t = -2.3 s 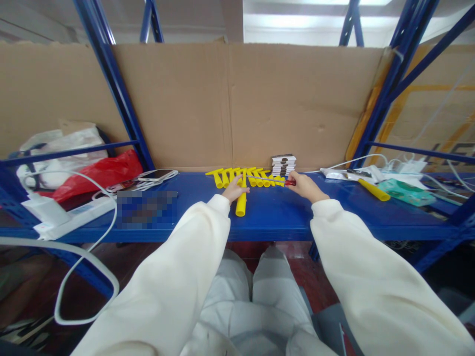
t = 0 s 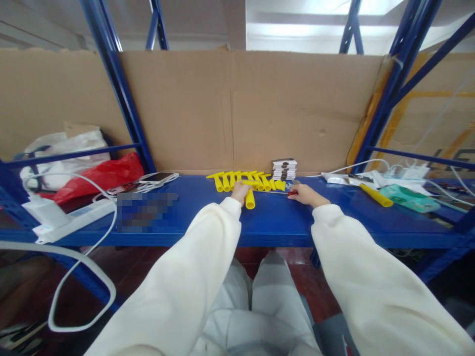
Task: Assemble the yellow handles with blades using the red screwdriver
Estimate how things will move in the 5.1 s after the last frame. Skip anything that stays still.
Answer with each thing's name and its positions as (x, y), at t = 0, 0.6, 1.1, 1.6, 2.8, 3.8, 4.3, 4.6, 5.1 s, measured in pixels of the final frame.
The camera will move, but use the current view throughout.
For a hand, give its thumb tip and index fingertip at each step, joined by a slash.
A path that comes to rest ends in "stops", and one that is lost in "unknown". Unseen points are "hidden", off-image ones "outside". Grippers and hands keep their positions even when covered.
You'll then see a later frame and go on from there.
yellow scraper handle: (249, 195) (249, 196) (249, 197) (250, 197) (248, 192) (249, 193) (249, 195) (250, 195) (242, 179)
black and white card sleeve: (284, 161) (284, 161) (284, 161) (284, 161) (283, 162) (289, 162) (285, 159) (281, 160) (270, 161)
right hand: (288, 196)/(288, 196) (289, 195)/(289, 195) (291, 193)/(293, 194) (293, 189)/(293, 188) (285, 167)/(294, 162) (289, 164)/(297, 161) (288, 167)/(293, 167) (284, 169)/(289, 167) (276, 170)/(282, 169)

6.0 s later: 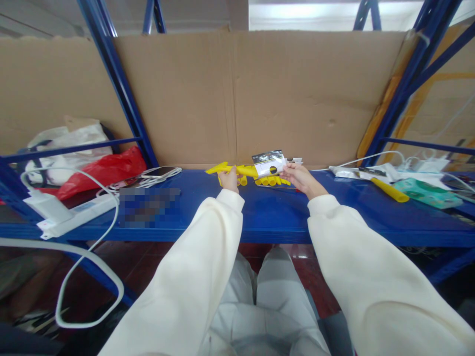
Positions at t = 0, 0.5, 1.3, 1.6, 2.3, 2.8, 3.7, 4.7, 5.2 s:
yellow scraper handle: (236, 169) (250, 174) (264, 180) (269, 183) (274, 185) (278, 186) (279, 188) (279, 191) (277, 193)
black and white card sleeve: (269, 163) (262, 171) (260, 170) (261, 169) (262, 167) (264, 168) (262, 174) (258, 179) (258, 179)
left hand: (234, 167)/(231, 166) (250, 167)/(248, 169) (247, 167)/(248, 171) (247, 165)/(252, 169) (251, 161)/(252, 168) (251, 156)/(256, 169) (257, 175)/(254, 171) (249, 177)/(250, 173) (247, 175)/(250, 169)
right hand: (279, 168)/(283, 166) (271, 175)/(278, 174) (271, 175)/(276, 173) (273, 173)/(275, 171) (273, 172)/(277, 169) (274, 171)/(278, 168) (274, 173)/(278, 169) (265, 189)/(269, 181) (265, 189)/(256, 186)

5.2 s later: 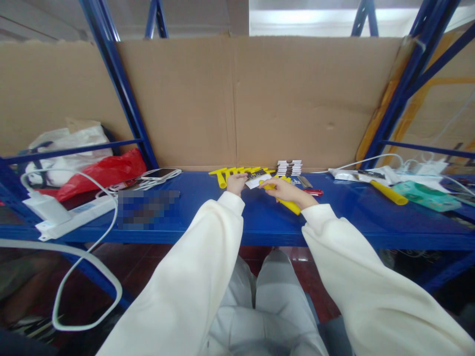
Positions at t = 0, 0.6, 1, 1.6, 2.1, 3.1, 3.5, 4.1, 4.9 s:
yellow scraper handle: (277, 195) (279, 194) (330, 180) (384, 186) (374, 182) (372, 183) (378, 185) (388, 188) (384, 191)
black and white card sleeve: (258, 181) (261, 175) (309, 160) (382, 164) (366, 174) (364, 174) (363, 173) (361, 172) (364, 175)
left hand: (247, 178)/(250, 171) (248, 170)/(248, 170) (245, 172)/(247, 171) (252, 176)/(251, 174) (255, 179)/(256, 177) (260, 182)/(261, 183) (261, 182)/(261, 183) (261, 184)/(262, 186) (228, 183)/(217, 176)
right hand: (265, 191)/(256, 188) (267, 189)/(257, 184) (315, 174)/(306, 171) (370, 179)/(373, 173) (365, 185)/(360, 184) (370, 188)/(365, 183) unknown

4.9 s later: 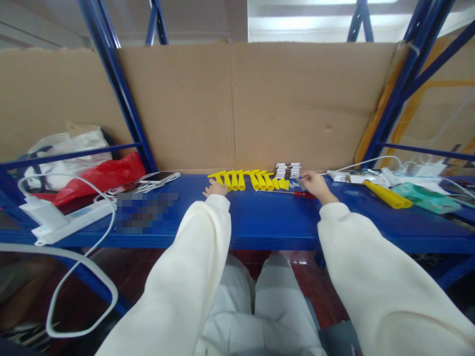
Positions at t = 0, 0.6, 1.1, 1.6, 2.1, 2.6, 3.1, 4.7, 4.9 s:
red screwdriver: (294, 194) (294, 194) (294, 194) (294, 194) (294, 194) (294, 194) (294, 194) (303, 193) (305, 193)
yellow scraper handle: (218, 180) (216, 181) (214, 168) (216, 159) (232, 164) (244, 169) (250, 182) (250, 193) (251, 193)
left hand: (226, 186)/(215, 179) (220, 186)/(217, 184) (213, 174)/(218, 172) (233, 174)/(225, 169) (236, 172)/(232, 173) (246, 177)/(242, 177) (252, 186)/(250, 180) (255, 197)/(252, 193) (256, 198)/(253, 194)
right hand: (302, 181)/(297, 178) (301, 182)/(295, 181) (301, 183)/(296, 182) (301, 184)/(295, 183) (300, 184)/(294, 183) (299, 185)/(294, 183) (299, 185)/(293, 183) (306, 186)/(307, 189) (304, 184)/(307, 188)

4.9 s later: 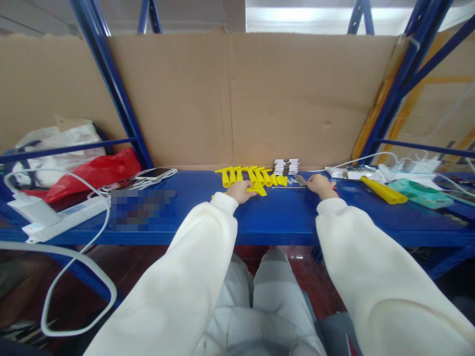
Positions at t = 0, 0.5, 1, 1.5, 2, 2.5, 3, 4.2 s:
silver metal blade: (301, 180) (302, 180) (301, 179) (262, 178) (266, 182) (265, 183) (267, 183) (274, 191)
left hand: (255, 194)/(252, 190) (256, 188)/(254, 186) (257, 191)/(256, 188) (256, 188)/(255, 184) (255, 188)/(254, 185) (257, 189)/(256, 184) (257, 189)/(258, 184) (264, 192)/(273, 188)
right hand: (303, 180)/(306, 184) (301, 182)/(308, 181) (300, 178)/(306, 179) (270, 179)/(273, 183) (267, 190)/(270, 192) (264, 191)/(270, 194) (262, 190)/(270, 192) (263, 179)/(273, 183)

